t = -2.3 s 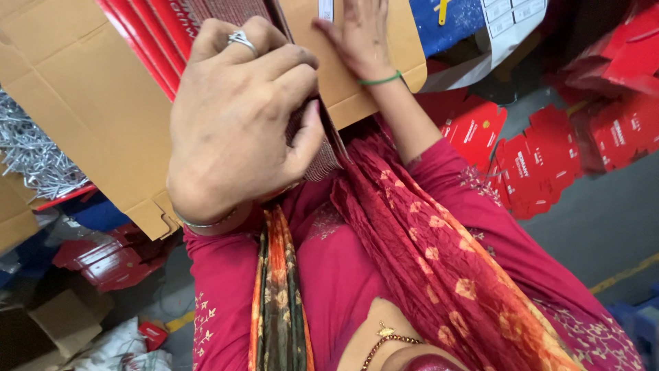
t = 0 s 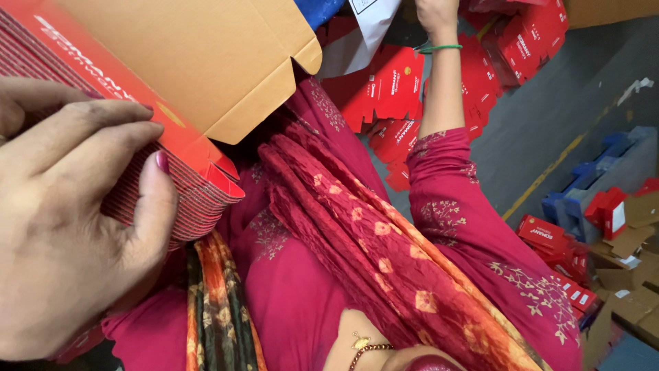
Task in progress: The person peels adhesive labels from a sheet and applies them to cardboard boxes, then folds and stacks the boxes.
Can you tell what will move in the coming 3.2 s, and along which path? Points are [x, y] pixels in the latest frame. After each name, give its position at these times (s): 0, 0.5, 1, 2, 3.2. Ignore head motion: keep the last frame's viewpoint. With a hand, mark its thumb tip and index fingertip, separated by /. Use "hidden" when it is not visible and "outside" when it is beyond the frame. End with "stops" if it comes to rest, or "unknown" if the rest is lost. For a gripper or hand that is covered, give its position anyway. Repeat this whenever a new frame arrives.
stack of flat red cardboard boxes: [134, 144] [138, 150] [126, 151] [156, 172] [28, 177]
white label sheet: hidden hidden [374, 26] [353, 37] [255, 67]
left hand: [148, 152]/[150, 128] [157, 138]/[160, 111] [154, 144]/[156, 122] [140, 150]/[141, 146] [145, 167]/[114, 183]

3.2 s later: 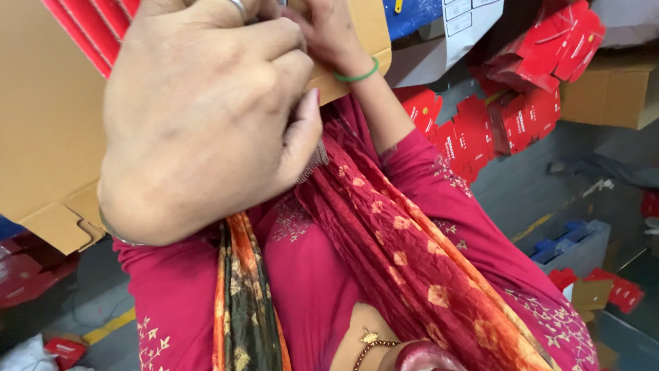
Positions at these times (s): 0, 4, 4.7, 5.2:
stack of flat red cardboard boxes: [206, 67] [301, 114] [307, 136] [300, 141]
white label sheet: [465, 23] [465, 23] [420, 39] [403, 43]
left hand: [306, 91]/[269, 98] [303, 71]/[296, 62] [313, 80]/[298, 78] [308, 82]/[288, 81]
right hand: [290, 20]/[294, 4] [433, 41]/[447, 36] [413, 28]/[447, 5] [402, 30]/[413, 23]

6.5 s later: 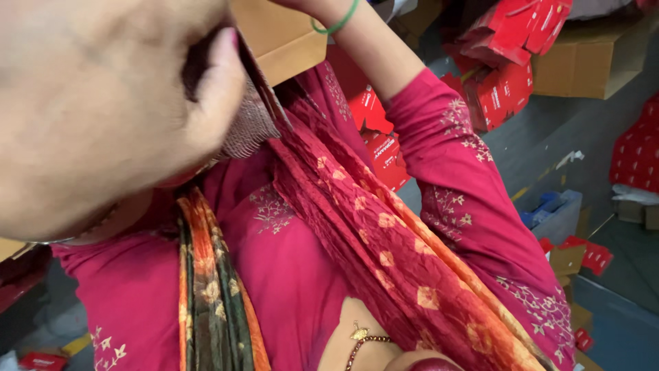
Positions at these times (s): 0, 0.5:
stack of flat red cardboard boxes: [245, 113] [260, 120]
left hand: [247, 43]/[232, 37] [231, 47]/[211, 48]

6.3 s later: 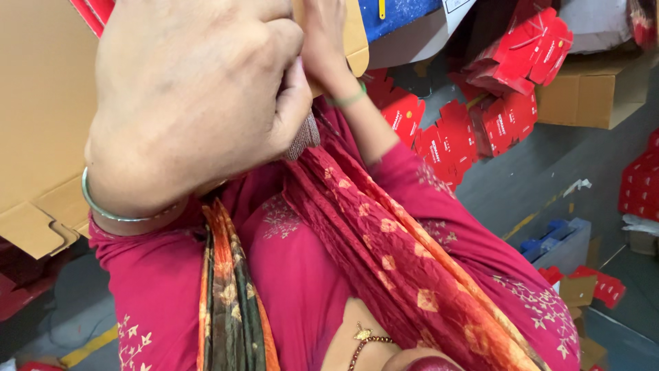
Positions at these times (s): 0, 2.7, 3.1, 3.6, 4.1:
stack of flat red cardboard boxes: [299, 129] [295, 96] [297, 119] [271, 96] [271, 81]
white label sheet: [443, 21] [428, 24] [408, 14] [427, 14] [427, 14]
small white label: hidden hidden [402, 32] [321, 15] outside
left hand: [288, 62]/[259, 69] [311, 55]/[261, 59] [308, 73]/[255, 82] [286, 64]/[242, 62] [275, 56]/[251, 51]
right hand: [277, 43]/outside [484, 4]/[488, 7] [397, 39]/[400, 40] unknown

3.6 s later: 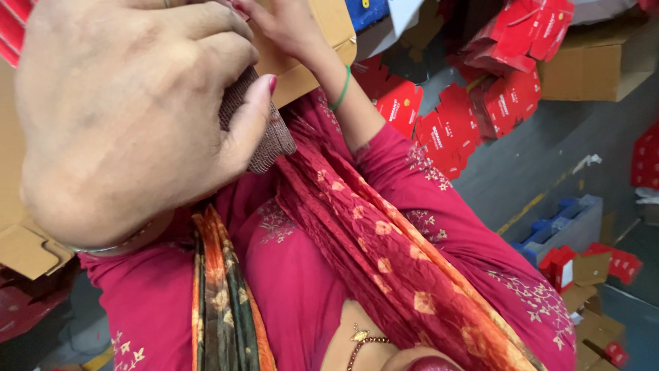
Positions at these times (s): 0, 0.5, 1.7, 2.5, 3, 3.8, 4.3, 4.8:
stack of flat red cardboard boxes: [247, 113] [247, 97] [261, 79] [253, 100] [268, 122] [284, 143] [266, 126] [251, 104]
white label sheet: [399, 15] [399, 15] [399, 15] outside [394, 10] [377, 7] stops
flat cardboard box: hidden hidden [301, 21] [301, 21] [301, 21] [301, 21] [297, 38] [299, 50]
small white label: [307, 14] [229, 2] hidden hidden hidden hidden hidden hidden
left hand: [259, 80]/[214, 81] [249, 72]/[224, 68] [285, 85]/[257, 75] [277, 73]/[227, 78] [286, 78]/[226, 86] [291, 76]/[249, 79] [282, 70]/[225, 79] [257, 60]/[223, 60]

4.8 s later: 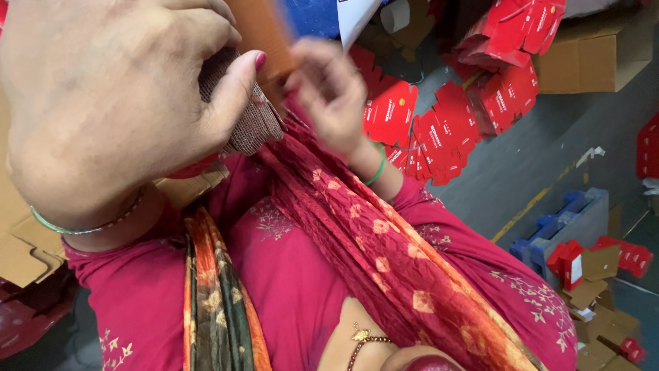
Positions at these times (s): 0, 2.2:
right hand: [298, 85]/[299, 49] [326, 60]/[340, 36]

